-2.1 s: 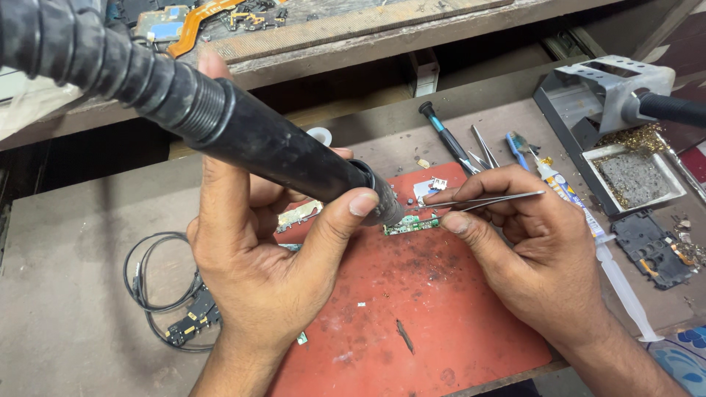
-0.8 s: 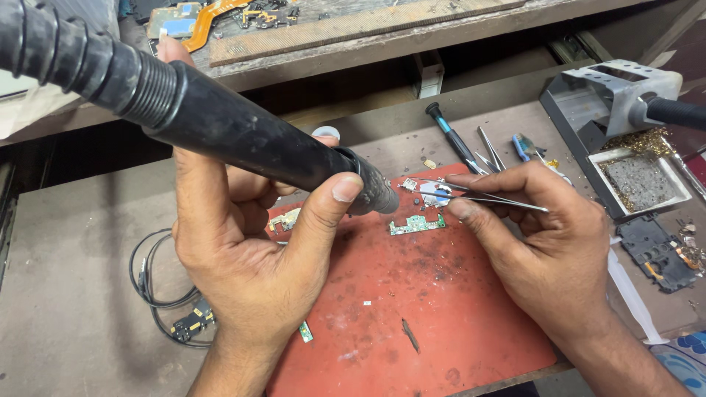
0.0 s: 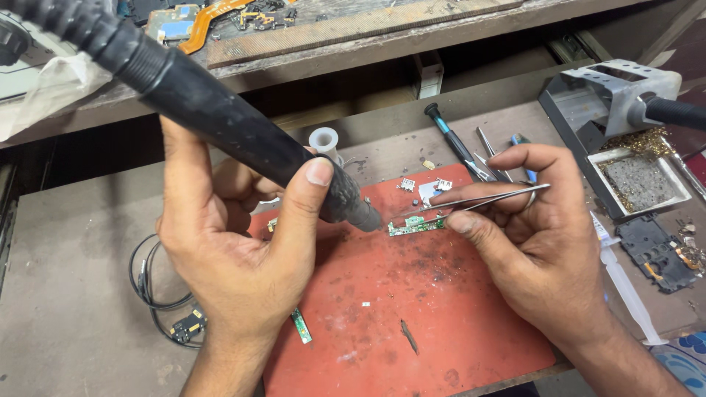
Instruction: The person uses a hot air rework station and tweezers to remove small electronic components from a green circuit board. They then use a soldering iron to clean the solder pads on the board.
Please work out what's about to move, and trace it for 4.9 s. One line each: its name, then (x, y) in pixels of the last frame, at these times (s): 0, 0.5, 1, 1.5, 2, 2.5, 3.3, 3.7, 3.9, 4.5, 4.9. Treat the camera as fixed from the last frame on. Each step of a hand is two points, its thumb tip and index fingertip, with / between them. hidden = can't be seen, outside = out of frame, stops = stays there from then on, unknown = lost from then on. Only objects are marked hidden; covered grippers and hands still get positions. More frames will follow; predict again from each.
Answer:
black hot air gun: (252, 138) (257, 137) (261, 141) (263, 141) (254, 135) (256, 137) (255, 138) (250, 138) (253, 139) (287, 148) (295, 150)
metal tweezers: (482, 201) (474, 202) (474, 202) (474, 202) (483, 195) (483, 194) (495, 188) (509, 184) (510, 184) (509, 184) (503, 188)
left hand: (314, 160)/(182, 71) (324, 162)/(200, 75) (330, 169)/(205, 80) (331, 170)/(208, 81) (323, 162)/(187, 76) (323, 163)/(190, 78) (326, 165)/(200, 77) (327, 165)/(195, 79) (328, 167)/(197, 79) (354, 176)/(219, 80) (362, 177)/(236, 81)
right hand: (465, 216)/(497, 167) (461, 217)/(489, 175) (461, 214)/(488, 174) (461, 214)/(488, 176) (469, 208)/(488, 182) (466, 207)/(486, 186) (476, 201)/(498, 177) (489, 194)/(516, 163) (489, 195)/(519, 160) (493, 196)/(542, 139) (488, 199)/(503, 171)

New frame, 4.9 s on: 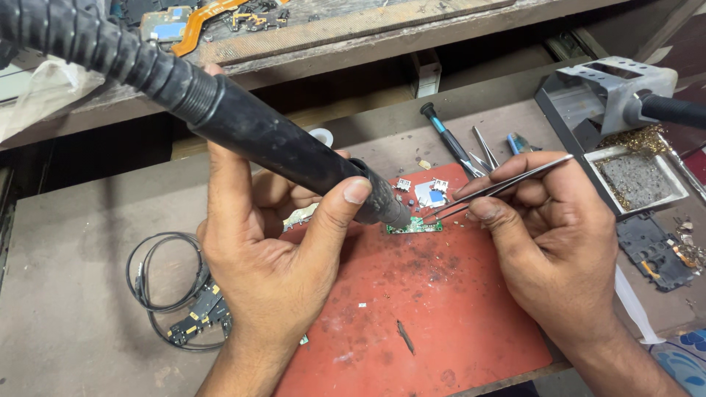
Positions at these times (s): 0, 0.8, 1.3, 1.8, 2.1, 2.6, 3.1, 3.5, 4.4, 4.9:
left hand: (358, 179)/(230, 85) (355, 178)/(235, 89) (356, 180)/(236, 90) (359, 182)/(243, 91) (359, 184)/(246, 91) (360, 183)/(238, 87) (359, 181)/(238, 88) (356, 179)/(234, 88) (351, 178)/(213, 82) (348, 177)/(215, 81)
right hand: (484, 200)/(499, 172) (481, 201)/(493, 179) (480, 202)/(493, 180) (478, 202)/(491, 181) (479, 202)/(491, 180) (478, 203)/(491, 183) (475, 204)/(488, 184) (474, 204)/(486, 186) (487, 196)/(504, 173) (484, 197)/(503, 171)

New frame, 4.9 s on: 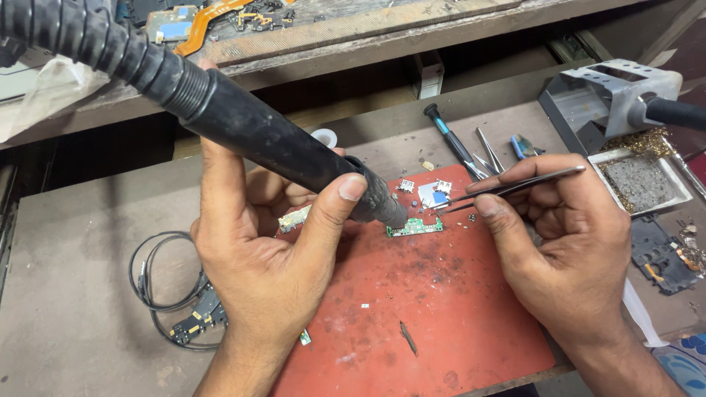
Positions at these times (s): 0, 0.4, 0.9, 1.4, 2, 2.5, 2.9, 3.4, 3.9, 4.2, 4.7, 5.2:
metal tweezers: (509, 190) (519, 190) (508, 204) (497, 199) (506, 195) (496, 199) (498, 198) (493, 199) (492, 200) (505, 190) (505, 190) (523, 188)
left hand: (351, 178)/(220, 82) (354, 176)/(227, 78) (353, 179)/(221, 82) (352, 178)/(225, 83) (352, 181)/(225, 84) (355, 179)/(228, 83) stops
right hand: (487, 198)/(505, 173) (490, 201)/(513, 173) (483, 205)/(499, 181) (476, 207)/(492, 186) (482, 203)/(503, 176) (476, 211)/(492, 186) (478, 208)/(491, 187) (475, 210)/(489, 188) (476, 209)/(490, 188) (487, 199)/(504, 177) (489, 197)/(505, 176) (499, 195)/(525, 173)

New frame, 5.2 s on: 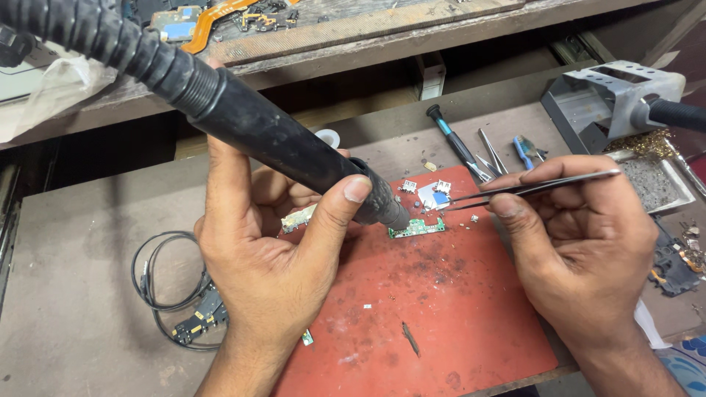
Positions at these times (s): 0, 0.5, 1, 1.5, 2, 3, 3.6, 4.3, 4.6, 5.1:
metal tweezers: (528, 189) (504, 199) (496, 200) (491, 204) (495, 201) (490, 204) (492, 202) (502, 197) stops
right hand: (504, 195)/(530, 174) (482, 212)/(498, 187) (478, 212)/(492, 190) (475, 211)/(490, 191) (476, 210)/(490, 190) (474, 212)/(489, 192) (475, 213)/(489, 192) (484, 207)/(501, 185) (490, 199)/(510, 177) (484, 203)/(501, 183)

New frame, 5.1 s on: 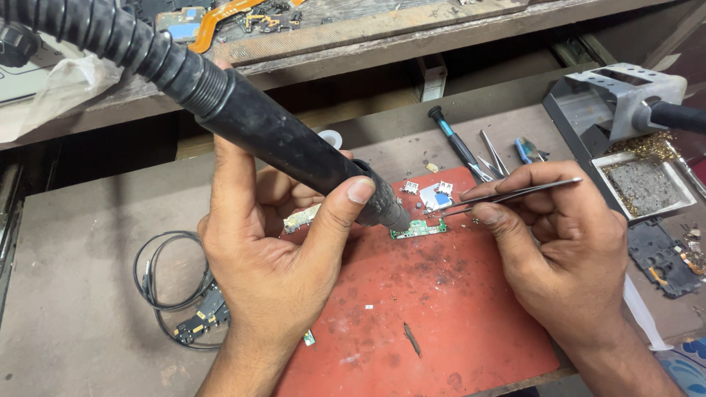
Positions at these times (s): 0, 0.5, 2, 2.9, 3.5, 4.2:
metal tweezers: (506, 196) (523, 192) (550, 186) (517, 194) stops
right hand: (487, 204)/(503, 185) (502, 202)/(524, 179) (522, 192)/(551, 173) (498, 207)/(527, 165) (489, 215)/(517, 171) (492, 209)/(505, 183)

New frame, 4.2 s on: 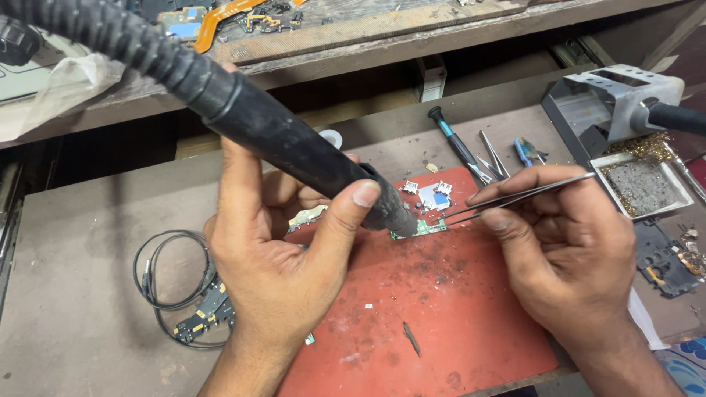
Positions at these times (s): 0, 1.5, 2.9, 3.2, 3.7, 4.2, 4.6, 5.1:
black hot air gun: (306, 156) (315, 159) (325, 162) (322, 161) stops
metal tweezers: (515, 198) (508, 200) (508, 200) (504, 203) stops
left hand: (363, 183)/(245, 91) (372, 186)/(256, 92) (377, 186)/(255, 88) (375, 187)/(250, 86) stops
right hand: (492, 209)/(506, 183) (493, 210)/(500, 187) (492, 208)/(500, 187) (487, 213)/(497, 191) stops

